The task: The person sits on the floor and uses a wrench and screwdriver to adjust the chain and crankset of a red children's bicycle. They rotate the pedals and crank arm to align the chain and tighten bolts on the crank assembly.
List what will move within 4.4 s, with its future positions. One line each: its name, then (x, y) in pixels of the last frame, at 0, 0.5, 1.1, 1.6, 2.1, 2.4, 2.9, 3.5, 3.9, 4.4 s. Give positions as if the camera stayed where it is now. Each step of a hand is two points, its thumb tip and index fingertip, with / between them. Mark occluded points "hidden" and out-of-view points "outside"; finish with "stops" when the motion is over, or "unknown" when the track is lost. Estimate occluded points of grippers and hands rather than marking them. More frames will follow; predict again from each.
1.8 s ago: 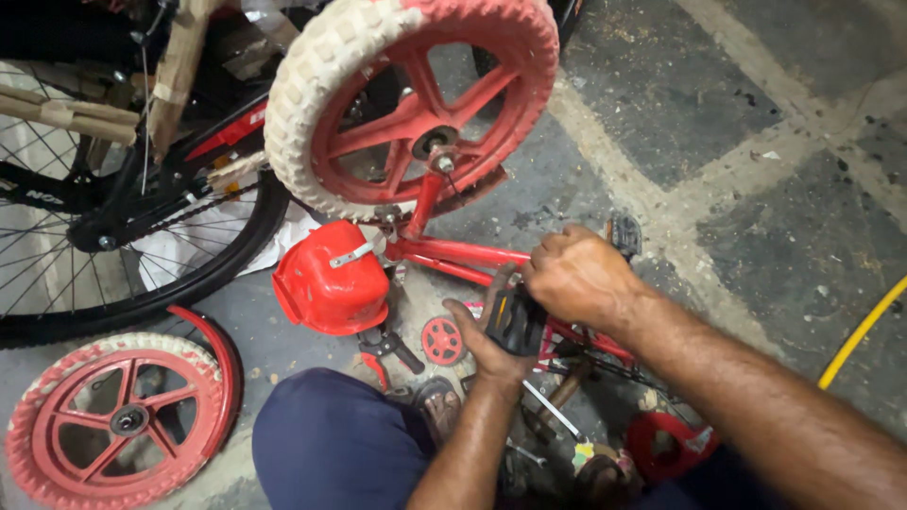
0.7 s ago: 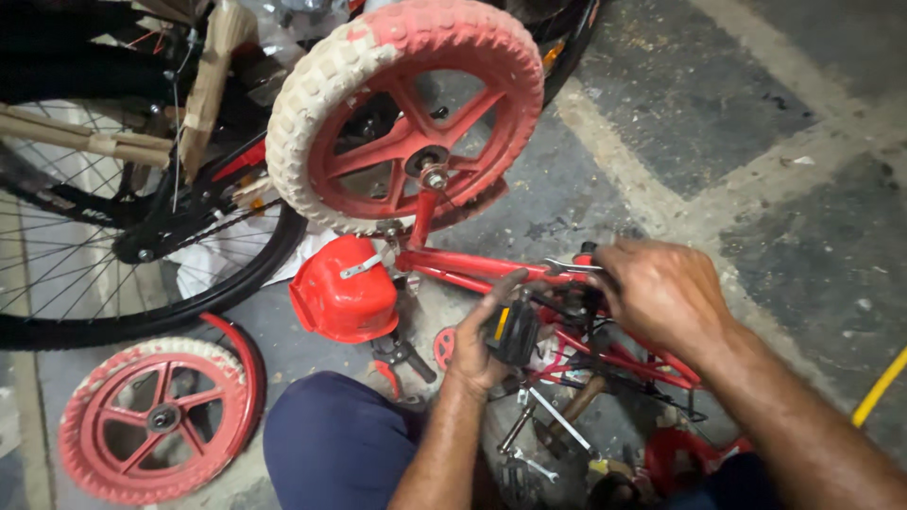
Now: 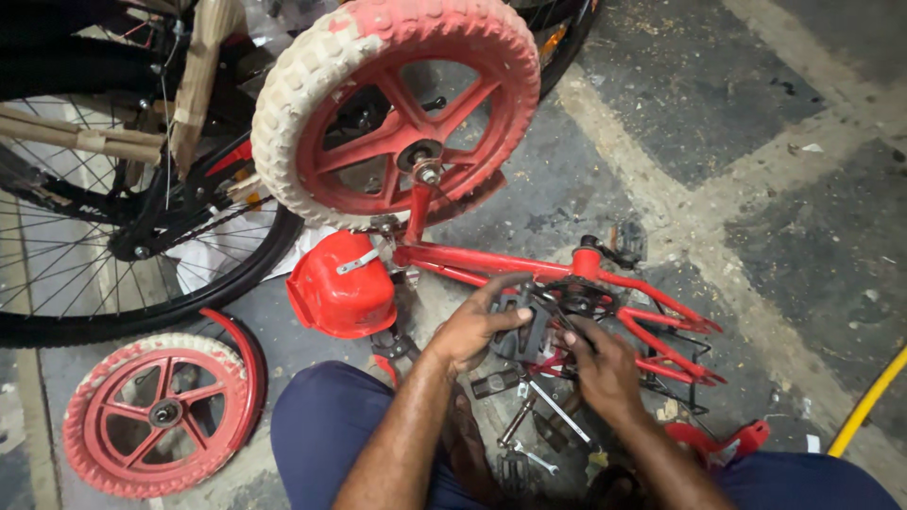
black bicycle pedal: (520, 327) (546, 323) (579, 337) (590, 350) (605, 350) (590, 351) (591, 348) (587, 351) (584, 353) (530, 344)
long silver wrench: (563, 322) (593, 292) (610, 299) hidden hidden hidden (595, 260) (533, 270) (539, 239) (632, 341)
left hand: (527, 317)/(531, 278) (555, 312)/(561, 273) (594, 326)/(599, 286) (601, 334)/(603, 286) (616, 333)/(616, 291) (597, 332)/(598, 298) (602, 334)/(604, 294) (584, 309)/(596, 297) (597, 337)/(593, 288) (542, 346)/(546, 290)
right hand: (569, 336)/(570, 318) (620, 318)/(610, 290) (654, 326)/(644, 314) (624, 327)/(635, 322) (628, 289)/(640, 283) (579, 287)/(585, 281) (594, 263)/(598, 255) (531, 289)/(558, 276) (532, 241)/(553, 243) (681, 354)/(658, 341)

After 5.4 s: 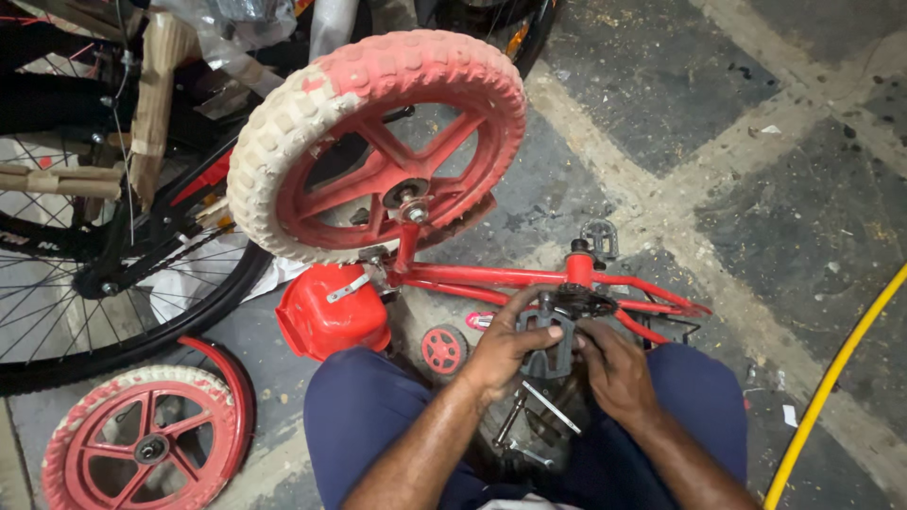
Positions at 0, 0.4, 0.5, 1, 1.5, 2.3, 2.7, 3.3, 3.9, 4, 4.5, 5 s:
long silver wrench: (570, 320) (569, 317) (569, 315) (568, 310) (577, 304) (565, 299) (559, 297) (555, 308) (553, 316) (554, 314) (563, 301) hidden
left hand: (558, 335)/(557, 292) (568, 333)/(566, 291) (567, 333)/(564, 292) (565, 333)/(558, 289) (573, 324)/(569, 287) (556, 325)/(555, 288) (557, 324)/(557, 287) (542, 312)/(551, 300) (547, 328)/(546, 294) (547, 328)/(545, 294) (550, 325)/(549, 290) (535, 311)/(549, 300)
right hand: (583, 340)/(582, 320) (589, 337)/(582, 312) (589, 339)/(581, 313) (599, 340)/(587, 310) (627, 320)/(593, 292) (569, 346)/(563, 324) (600, 306)/(594, 299) (513, 312)/(523, 304) (566, 334)/(564, 320) (536, 344)/(534, 326) (608, 320)/(585, 299) (524, 322)/(541, 321)

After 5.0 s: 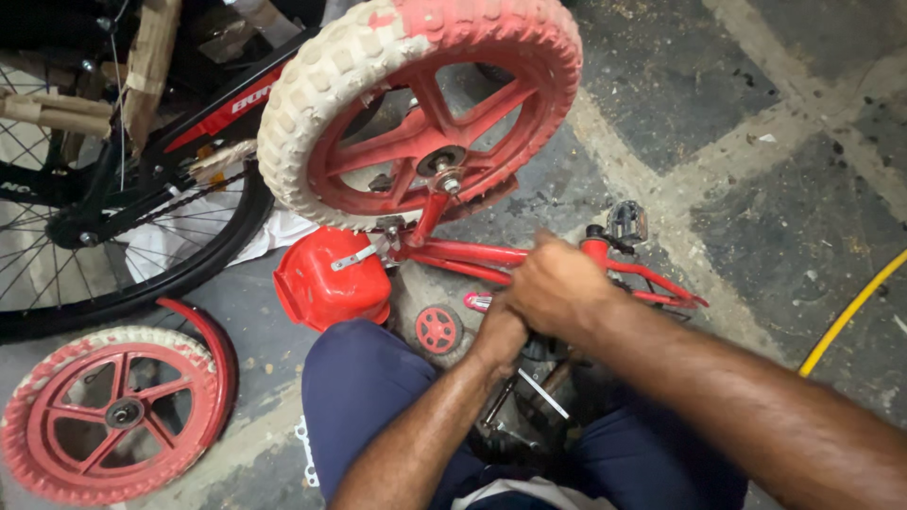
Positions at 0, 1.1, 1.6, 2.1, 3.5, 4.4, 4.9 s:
black bicycle pedal: (540, 344) (541, 329) (539, 341) (545, 331) (551, 321) (532, 327) (531, 326)
long silver wrench: hidden (577, 292) (571, 291) (566, 291) (580, 340) (557, 310) (550, 296)
left hand: (539, 295)/(554, 285) (553, 310)/(552, 274) (544, 294)/(555, 284) (558, 311)/(557, 275) (565, 310)/(568, 274) (543, 320)/(549, 280) (548, 314)/(552, 279)
right hand: (532, 305)/(549, 305) (625, 309)/(594, 281) (521, 298)/(542, 293) (582, 312)/(592, 307) (590, 353)/(591, 341) (566, 322)/(563, 303) (564, 324)/(556, 299)

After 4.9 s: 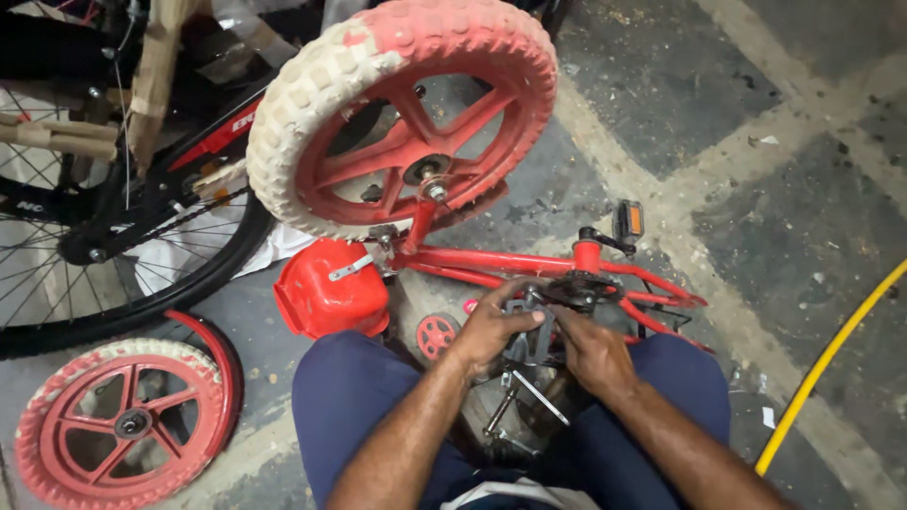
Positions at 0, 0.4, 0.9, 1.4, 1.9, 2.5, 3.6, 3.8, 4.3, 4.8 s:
black bicycle pedal: (527, 331) (518, 335) (542, 324) (537, 326) (536, 328) (545, 332) (555, 323) (555, 326) (555, 334) (565, 338)
long silver wrench: (547, 302) (563, 304) (583, 306) (604, 308) (592, 307) (595, 292) (589, 276) (547, 276) hidden hidden
left hand: (544, 319)/(547, 285) (537, 309)/(543, 287) (546, 313)/(540, 291) (551, 312)/(554, 275) (551, 311)/(555, 276) (556, 308)/(557, 275) (561, 305)/(560, 272) (563, 305)/(562, 271) (562, 305)/(565, 289) (555, 299)/(561, 281)
right hand: (562, 329)/(553, 304) (527, 295)/(533, 294) (422, 314)/(425, 303) (664, 314)/(655, 312) (618, 310)/(625, 305) (623, 280)/(628, 273) (627, 273)/(616, 258) (573, 269)/(556, 257) (491, 270)/(496, 264) (530, 289)/(530, 268)

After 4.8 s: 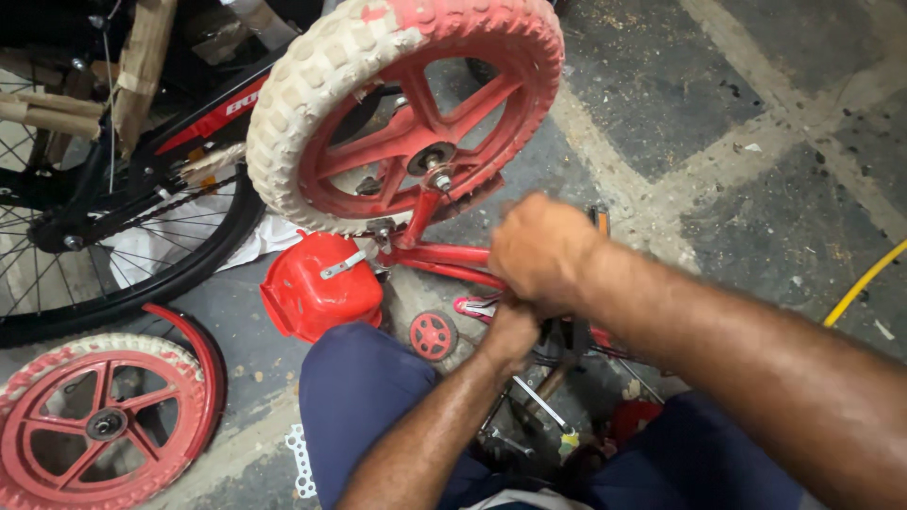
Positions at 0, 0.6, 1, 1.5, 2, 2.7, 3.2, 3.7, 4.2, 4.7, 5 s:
black bicycle pedal: (563, 336) (535, 329) (535, 331) (541, 331) (537, 334) (517, 345) (517, 345) (517, 345) (518, 334) (511, 339) (518, 338)
long silver wrench: hidden (560, 283) (553, 306) (577, 335) hidden hidden hidden hidden hidden hidden hidden
dark steel open-end wrench: hidden hidden hidden hidden hidden hidden hidden hidden (533, 403) (560, 367) (577, 340)
left hand: (554, 297)/(560, 279) (547, 310)/(546, 277) (547, 311)/(548, 278) (552, 312)/(554, 280) (545, 298)/(541, 279) (331, 425)/(317, 420) (303, 449)/(292, 446) (275, 377)/(268, 372) (542, 351)/(502, 295) (523, 343)/(515, 293) (529, 333)/(524, 288)
right hand: (535, 285)/(535, 265) (579, 292)/(595, 279) (549, 335)/(550, 323) (574, 346)/(570, 320) (535, 370)/(536, 359) (475, 381)/(474, 349) (485, 402)/(490, 352) (477, 382)/(481, 354) (523, 420)/(534, 394) (576, 386)/(577, 367) (587, 359)/(591, 338)

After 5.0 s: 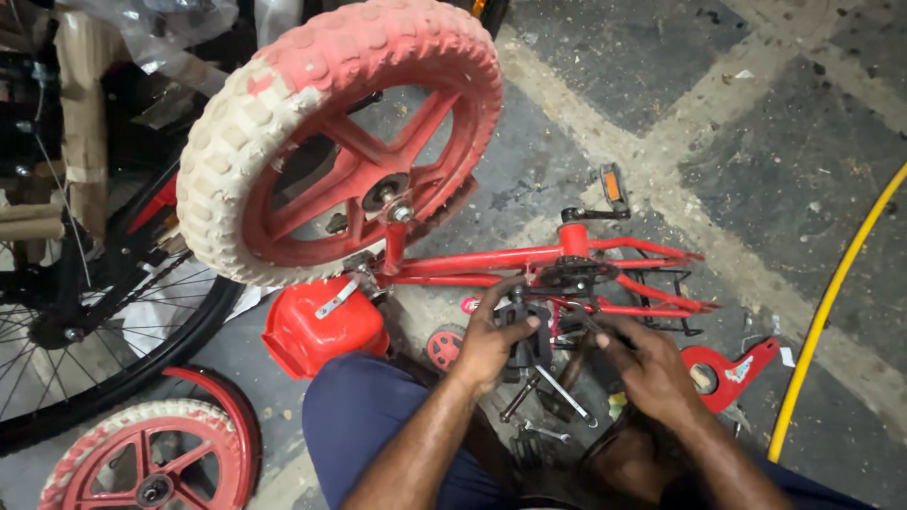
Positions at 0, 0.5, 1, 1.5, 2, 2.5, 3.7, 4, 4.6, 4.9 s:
black bicycle pedal: (527, 333) (532, 333) (539, 333) (537, 337) (534, 341) (541, 330) (575, 330) (569, 323) stops
dark steel open-end wrench: (588, 323) (587, 315) (540, 295) (542, 300) (544, 305) (579, 312) (574, 280) (581, 282) (579, 293) (579, 292)
left hand: (537, 326)/(524, 280) (544, 326)/(532, 276) (550, 311)/(542, 274) (542, 308)/(539, 291) (540, 320)/(533, 286) (553, 312)/(542, 272) (584, 311)/(578, 269) (577, 308)/(570, 269) stops
right hand: (601, 342)/(602, 318) (596, 334)/(589, 318) (559, 291)/(559, 278) (498, 311)/(512, 305) (551, 309)/(545, 295) (598, 329)/(594, 304) (618, 296)/(608, 282) (601, 286)/(604, 276) (600, 299)/(608, 297) (585, 308)/(585, 304)

